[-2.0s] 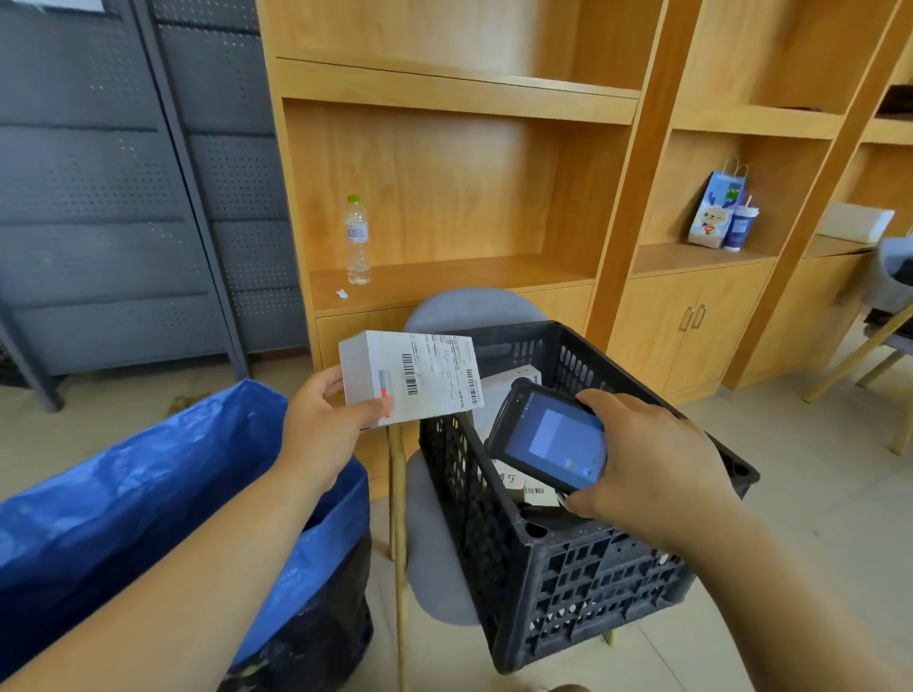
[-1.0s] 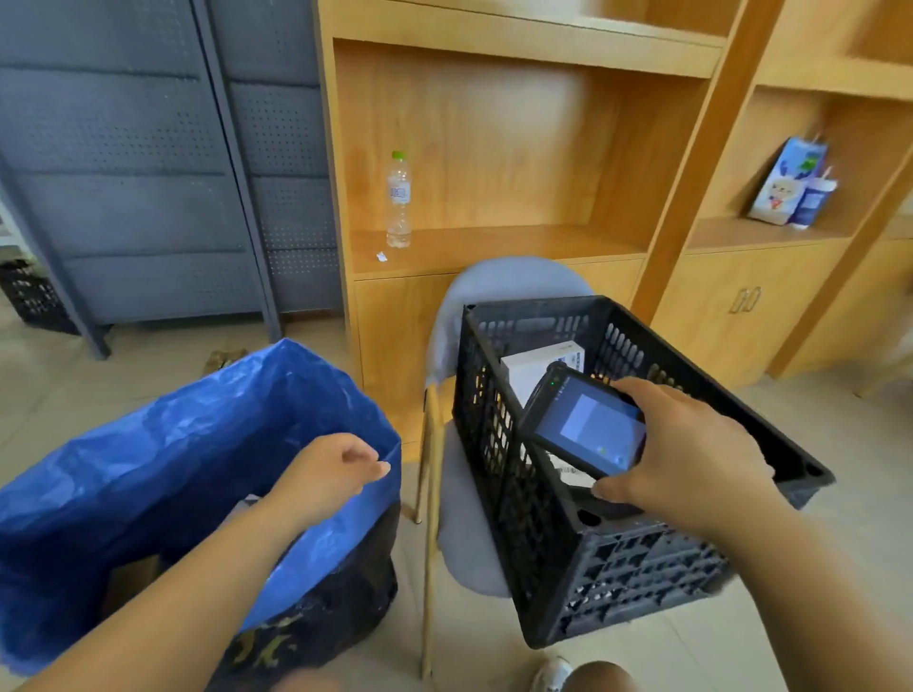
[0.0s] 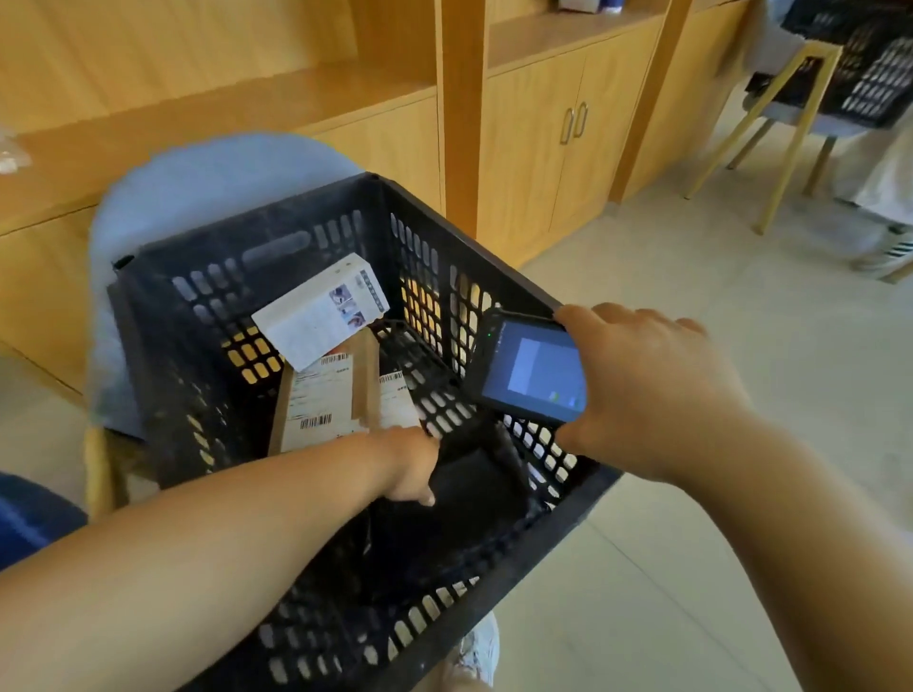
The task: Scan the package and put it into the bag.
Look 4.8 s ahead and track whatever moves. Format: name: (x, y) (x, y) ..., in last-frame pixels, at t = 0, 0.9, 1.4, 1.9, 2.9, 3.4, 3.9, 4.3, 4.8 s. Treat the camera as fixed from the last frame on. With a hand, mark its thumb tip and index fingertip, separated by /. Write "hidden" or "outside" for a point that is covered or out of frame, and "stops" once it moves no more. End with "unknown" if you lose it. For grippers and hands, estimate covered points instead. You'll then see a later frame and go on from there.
black handheld terminal: (534, 371) (549, 363) (602, 349) outside (343, 668) outside outside outside outside
black plastic mailer package: (449, 514) (452, 491) (337, 350) (138, 668) (147, 653) outside outside outside outside
left hand: (441, 492)/(429, 448) (414, 459)/(412, 453) (205, 352)/(237, 329) (14, 669)/(69, 582) (18, 659)/(26, 585) outside outside outside outside
right hand: (556, 416)/(553, 326) (575, 414)/(581, 329) (603, 491)/(674, 283) outside/(545, 558) outside/(421, 529) outside/(335, 557) outside outside outside

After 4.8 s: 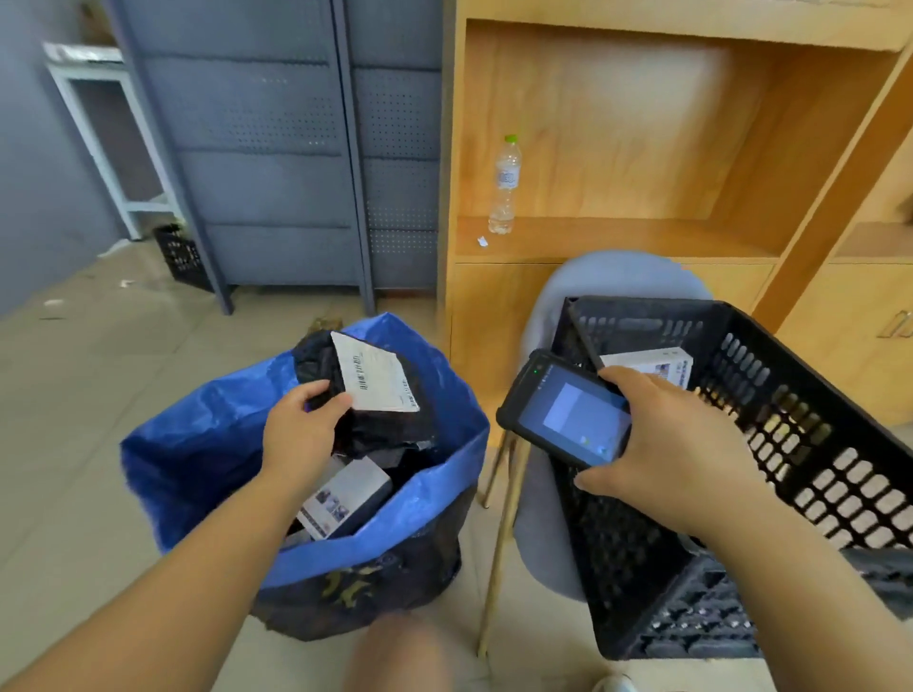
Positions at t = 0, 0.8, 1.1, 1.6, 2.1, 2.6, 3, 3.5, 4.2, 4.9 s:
black handheld terminal: (569, 414) (814, 430) (865, 429) (821, 420) (840, 431) outside outside (865, 457) (826, 448) (551, 413)
brown cardboard box: (664, 437) (664, 437) (664, 437) (664, 437) (680, 412) (743, 393) (722, 319) (668, 344) (629, 339) (329, 403)
left hand: (347, 392)/(332, 383) (620, 404)/(609, 403) (687, 418)/(680, 414) (634, 476)/(659, 490) (643, 472)/(682, 494) (722, 382)/(706, 352) (678, 321)/(647, 317) (632, 346)/(595, 330) (593, 352)/(560, 339) (323, 424)/(283, 417)
right hand: (575, 476)/(597, 375) (808, 493)/(850, 402) (870, 479)/(901, 413) (835, 452)/(859, 420) (848, 462)/(870, 418) outside outside (867, 528)/outside (817, 513)/(888, 398) (554, 475)/(580, 382)

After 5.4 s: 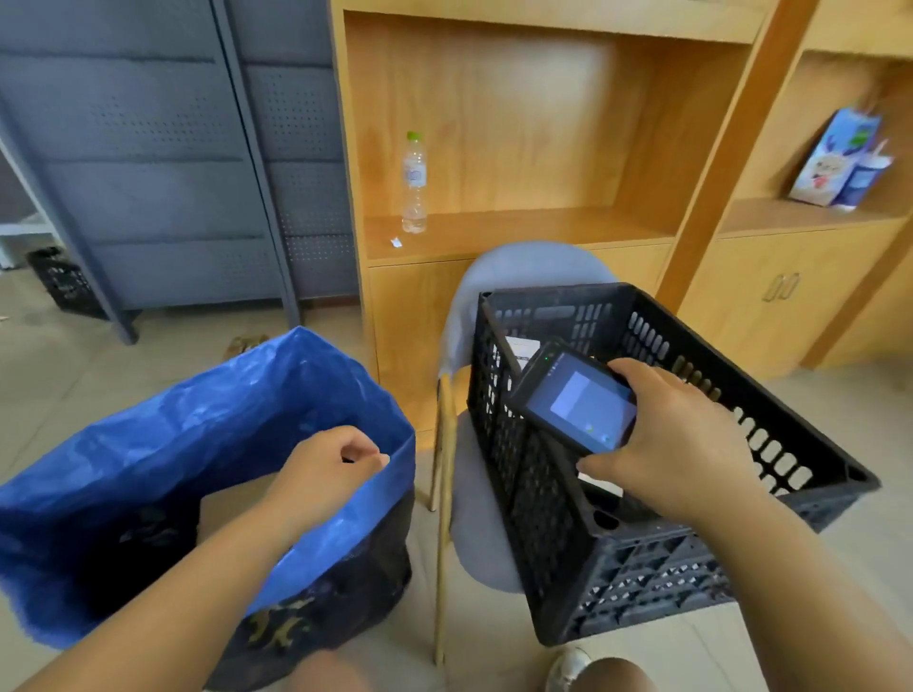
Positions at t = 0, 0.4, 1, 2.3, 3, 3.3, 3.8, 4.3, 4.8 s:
black handheld terminal: (579, 399) (694, 387) (659, 356) (745, 383) (730, 447) (716, 465) (700, 465) (520, 436) (518, 433)
white box with red corner mark: (522, 350) (522, 350) (513, 378) (562, 362) (546, 384) (520, 360) (497, 360) (340, 412) (286, 475)
left hand: (383, 456)/(381, 463) (538, 373)/(533, 370) (515, 370)/(526, 339) (529, 325)/(534, 330) (516, 425)/(498, 395) (497, 415)/(461, 365) (473, 420)/(438, 369) (306, 440)/(290, 428) (305, 493)/(294, 512)
right hand: (575, 464)/(605, 363) (685, 436)/(725, 356) (663, 382)/(677, 338) (736, 436)/(779, 364) (719, 511)/(773, 410) (713, 531)/(753, 434) (699, 528)/(736, 439) (525, 506)/(547, 409) (520, 501)/(544, 399)

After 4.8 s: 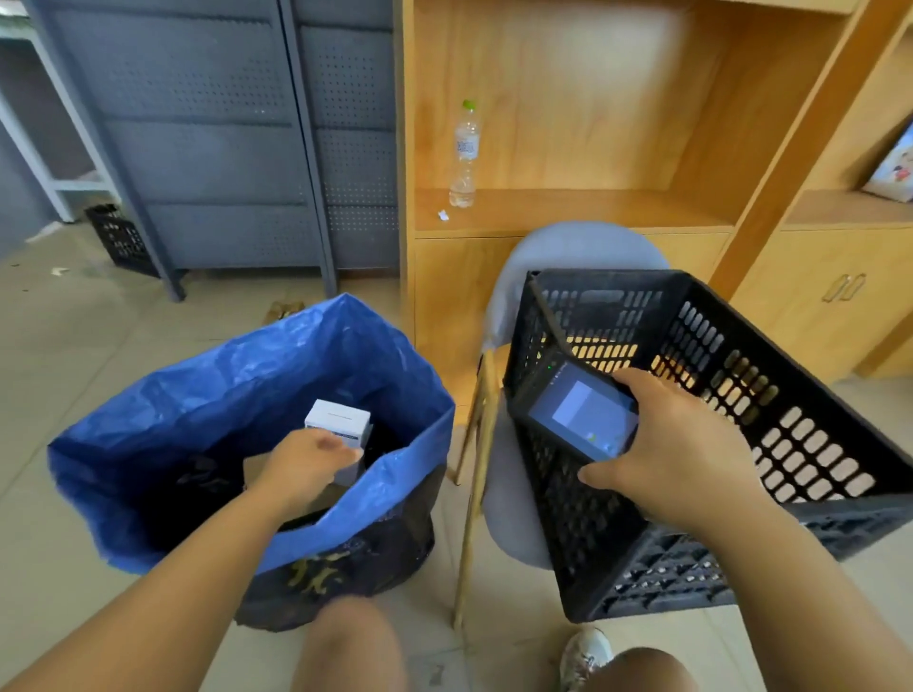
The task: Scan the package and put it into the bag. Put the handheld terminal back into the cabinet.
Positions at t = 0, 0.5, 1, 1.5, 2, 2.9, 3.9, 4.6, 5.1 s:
black handheld terminal: (579, 410) (804, 411) (825, 389) (803, 387) (823, 390) (788, 429) (600, 396) (588, 414) (819, 456)
slim black labeled box: (635, 456) (635, 456) (635, 456) (640, 445) (663, 401) (605, 279) (430, 361) hidden hidden
left hand: (357, 451)/(345, 468) (597, 363)/(586, 361) (680, 448)/(648, 433) (659, 487)/(609, 432) (668, 432)/(636, 392) (582, 341)/(562, 303) (370, 370)/(364, 358) (347, 456)/(330, 470) (525, 447)/(515, 454)
right hand: (578, 475)/(608, 378) (785, 473)/(843, 385) (833, 427)/(862, 379) (825, 422)/(836, 381) (844, 426)/(856, 384) (778, 491)/(829, 396) (598, 468)/(634, 358) (591, 486)/(619, 380) (822, 530)/(857, 410)

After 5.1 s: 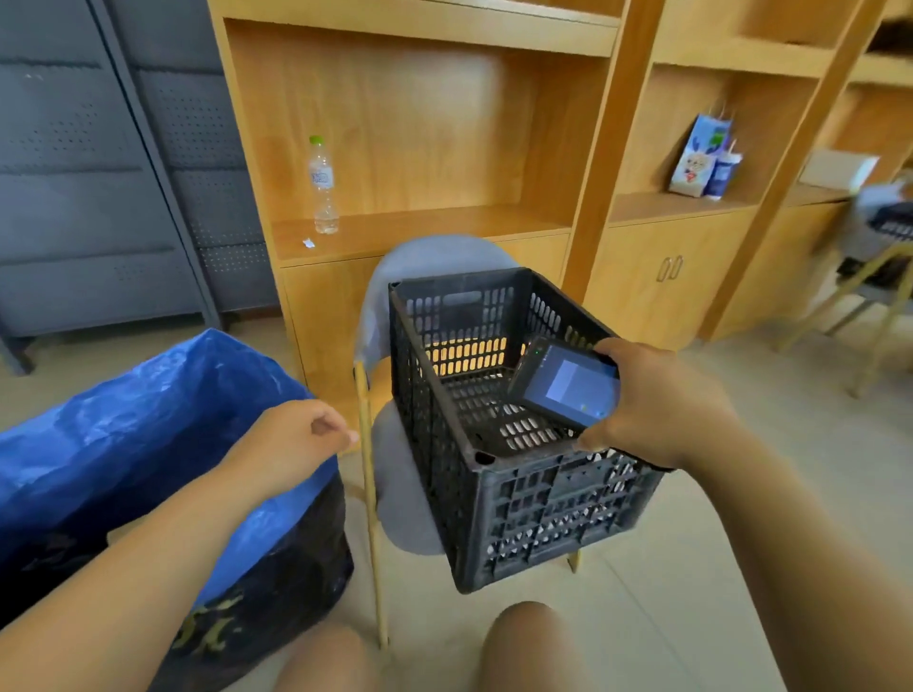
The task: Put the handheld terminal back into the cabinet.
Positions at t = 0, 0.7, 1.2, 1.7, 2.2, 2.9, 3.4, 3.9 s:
black handheld terminal: (569, 385) (596, 294) (713, 274) (860, 193) (865, 124) (773, 20) (698, 19) (686, 19)
left hand: (359, 431)/(352, 440) (439, 318)/(434, 319) (526, 289)/(517, 293) (703, 221)/(693, 227) (751, 167)/(748, 166) (701, 73)/(691, 78) (688, 54)/(675, 57) (686, 52)/(673, 53)
right hand: (573, 440)/(592, 346) (603, 322)/(616, 278) (724, 297)/(735, 265) (882, 213)/(881, 198) (869, 139)/(870, 145) (772, 36)/(788, 27) (707, 26)/(706, 29) (689, 25)/(689, 32)

